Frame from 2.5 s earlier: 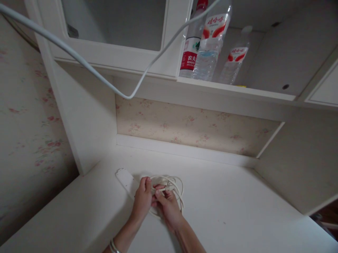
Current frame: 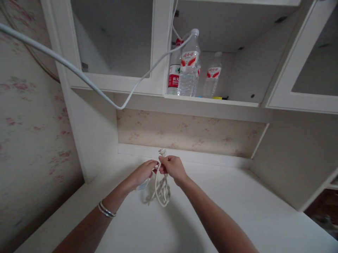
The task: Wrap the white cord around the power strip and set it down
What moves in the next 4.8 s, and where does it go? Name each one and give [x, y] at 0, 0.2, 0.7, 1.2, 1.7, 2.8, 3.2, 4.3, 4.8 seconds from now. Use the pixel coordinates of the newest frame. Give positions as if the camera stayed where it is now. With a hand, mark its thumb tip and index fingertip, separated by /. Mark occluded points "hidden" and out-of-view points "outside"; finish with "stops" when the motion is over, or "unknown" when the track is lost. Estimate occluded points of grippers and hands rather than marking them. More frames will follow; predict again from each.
white power strip with cord: [145, 184] [146, 194] [152, 196] [156, 198] [150, 207] [126, 202] [124, 195] [113, 195] [115, 178]
left hand: [157, 163]/[161, 168] [160, 172]/[161, 165] [157, 168]/[161, 166] [162, 172]/[162, 176] [163, 181]/[164, 183] [160, 188]/[150, 191] [153, 178]/[144, 183] [129, 172]/[127, 170] [116, 182]/[114, 175]
right hand: [159, 157]/[161, 165] [157, 157]/[159, 166] [158, 185]/[154, 175] [162, 185]/[159, 176] [166, 183]/[164, 189] [163, 191]/[164, 199] [178, 180]/[179, 187] [150, 196]/[148, 197] [153, 198]/[151, 200]

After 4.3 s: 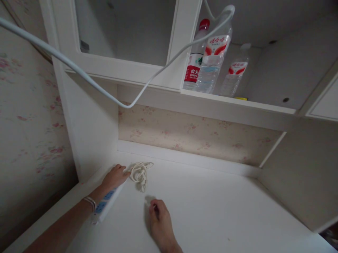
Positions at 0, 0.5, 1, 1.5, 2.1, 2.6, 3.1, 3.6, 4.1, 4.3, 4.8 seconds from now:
white power strip with cord: [110, 199] [112, 179] [106, 185] [110, 179] stops
left hand: [129, 174]/[126, 170] [113, 184]/[112, 176] [141, 182]/[139, 173] [140, 176]/[138, 167] [163, 214]/[166, 205] stops
right hand: [152, 205]/[149, 206] [156, 209]/[153, 210] [159, 225]/[157, 228] [158, 227]/[156, 229] [170, 216]/[171, 205] stops

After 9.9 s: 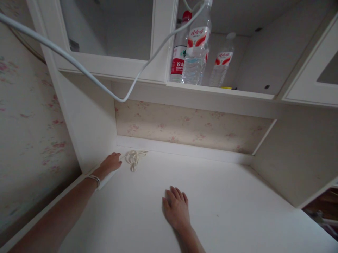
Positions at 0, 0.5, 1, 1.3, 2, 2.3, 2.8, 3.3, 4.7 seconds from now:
white power strip with cord: [108, 176] [120, 167] [108, 179] [111, 183] [117, 189] [117, 189] [117, 189] [121, 188] [121, 188]
left hand: [121, 162]/[121, 156] [130, 160]/[134, 150] [136, 161]/[138, 158] [140, 173]/[145, 167] [156, 193]/[156, 196] [159, 197]/[160, 202] [159, 195]/[161, 200] [156, 196]/[158, 203] [153, 202]/[156, 186]
right hand: [166, 199]/[166, 191] [168, 198]/[166, 191] [168, 198]/[165, 191] [168, 194]/[165, 189] [160, 199]/[154, 199] [160, 198]/[155, 197] [161, 197]/[164, 184] [162, 193]/[161, 184] [157, 200]/[156, 189]

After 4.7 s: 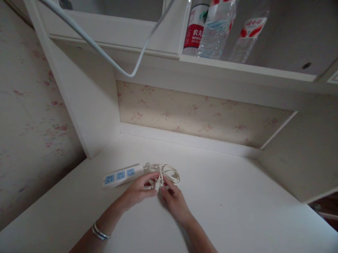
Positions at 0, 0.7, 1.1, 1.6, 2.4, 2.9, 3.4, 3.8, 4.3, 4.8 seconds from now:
left hand: [158, 189]/[160, 174] [161, 195]/[164, 175] [156, 180]/[158, 174] [156, 177]/[157, 170] [158, 172]/[157, 171] [155, 173]/[153, 171] [154, 173]/[154, 172] [153, 173]/[154, 172] [158, 181]/[163, 177] [151, 176]/[152, 173]
right hand: [162, 187]/[160, 176] [163, 186]/[161, 176] [163, 186]/[162, 176] [162, 186]/[161, 176] [159, 191]/[156, 178] [161, 172]/[155, 169] [164, 174]/[156, 172] [167, 159]/[166, 155] [158, 150]/[159, 152] [153, 156]/[153, 160]

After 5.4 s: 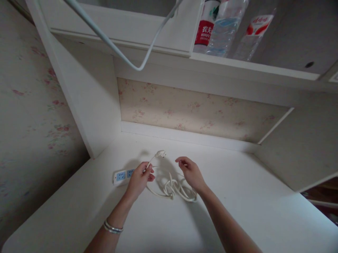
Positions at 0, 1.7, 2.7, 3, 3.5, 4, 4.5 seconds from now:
white power strip with cord: [128, 175] [138, 168] [141, 168] stops
left hand: [152, 165]/[152, 168] [159, 186]/[170, 189] [165, 180]/[168, 182] [165, 178]/[168, 182] [164, 177]/[167, 181] [165, 176]/[167, 180] [168, 176]/[168, 179]
right hand: [179, 163]/[175, 162] [180, 175]/[178, 176] [184, 170]/[181, 169] [183, 171]/[181, 169] [180, 174]/[177, 174] [175, 178]/[171, 182] [173, 182]/[169, 186]

